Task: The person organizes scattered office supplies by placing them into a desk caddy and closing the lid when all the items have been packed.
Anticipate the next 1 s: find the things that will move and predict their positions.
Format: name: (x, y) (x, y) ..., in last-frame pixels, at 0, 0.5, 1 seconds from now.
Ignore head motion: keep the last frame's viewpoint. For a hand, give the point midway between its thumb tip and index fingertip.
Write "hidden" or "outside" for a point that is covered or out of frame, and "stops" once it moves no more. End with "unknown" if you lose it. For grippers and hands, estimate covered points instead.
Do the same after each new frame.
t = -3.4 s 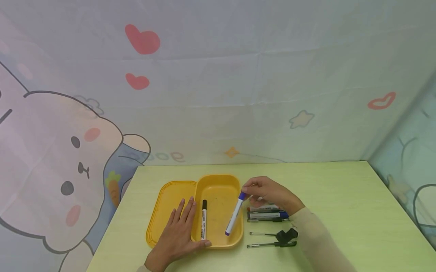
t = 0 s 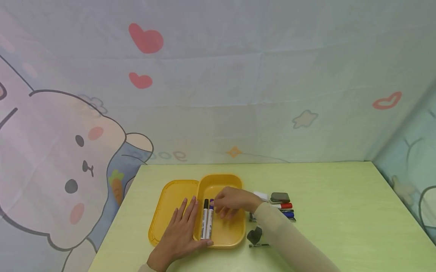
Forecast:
right hand: (211, 203) (213, 200) (221, 194)

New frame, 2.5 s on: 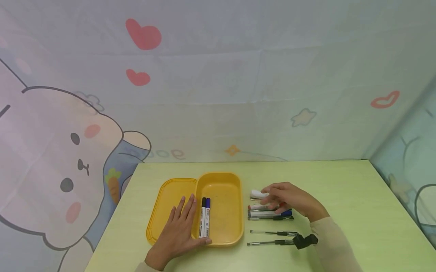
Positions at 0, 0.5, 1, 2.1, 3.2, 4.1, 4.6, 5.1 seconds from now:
white marker with blue cap: (270, 214) (270, 214) (270, 214) (272, 215) (282, 214) stops
right hand: (260, 187) (270, 192) (277, 197) (285, 200) (294, 201) (296, 203) (295, 206) (295, 209)

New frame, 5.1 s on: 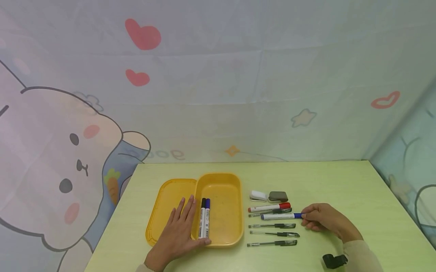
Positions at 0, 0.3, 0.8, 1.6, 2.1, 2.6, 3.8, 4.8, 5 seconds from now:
white marker with blue cap: (282, 216) (281, 216) (284, 216) (290, 215) (293, 215) (294, 212) (296, 207) (292, 204) (290, 203)
right hand: (295, 210) (296, 211) (298, 210) (301, 206) (304, 205) (305, 203) (304, 195) (301, 188) (299, 187)

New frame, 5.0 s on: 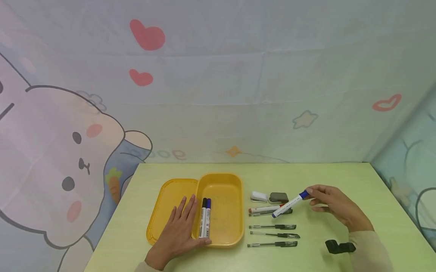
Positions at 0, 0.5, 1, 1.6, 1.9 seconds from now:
white marker with blue cap: (291, 204) (283, 199) (276, 199) (265, 198) (259, 199)
right hand: (300, 188) (292, 183) (283, 181) (272, 178) (267, 178)

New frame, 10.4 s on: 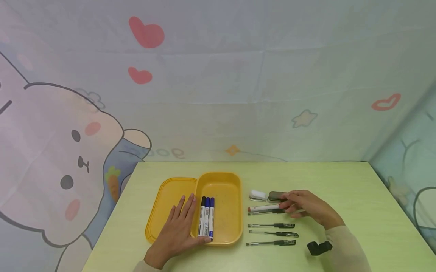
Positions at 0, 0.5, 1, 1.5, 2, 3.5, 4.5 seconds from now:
right hand: (278, 192) (279, 195) (283, 194) (283, 196) (282, 197) (286, 198) (289, 194)

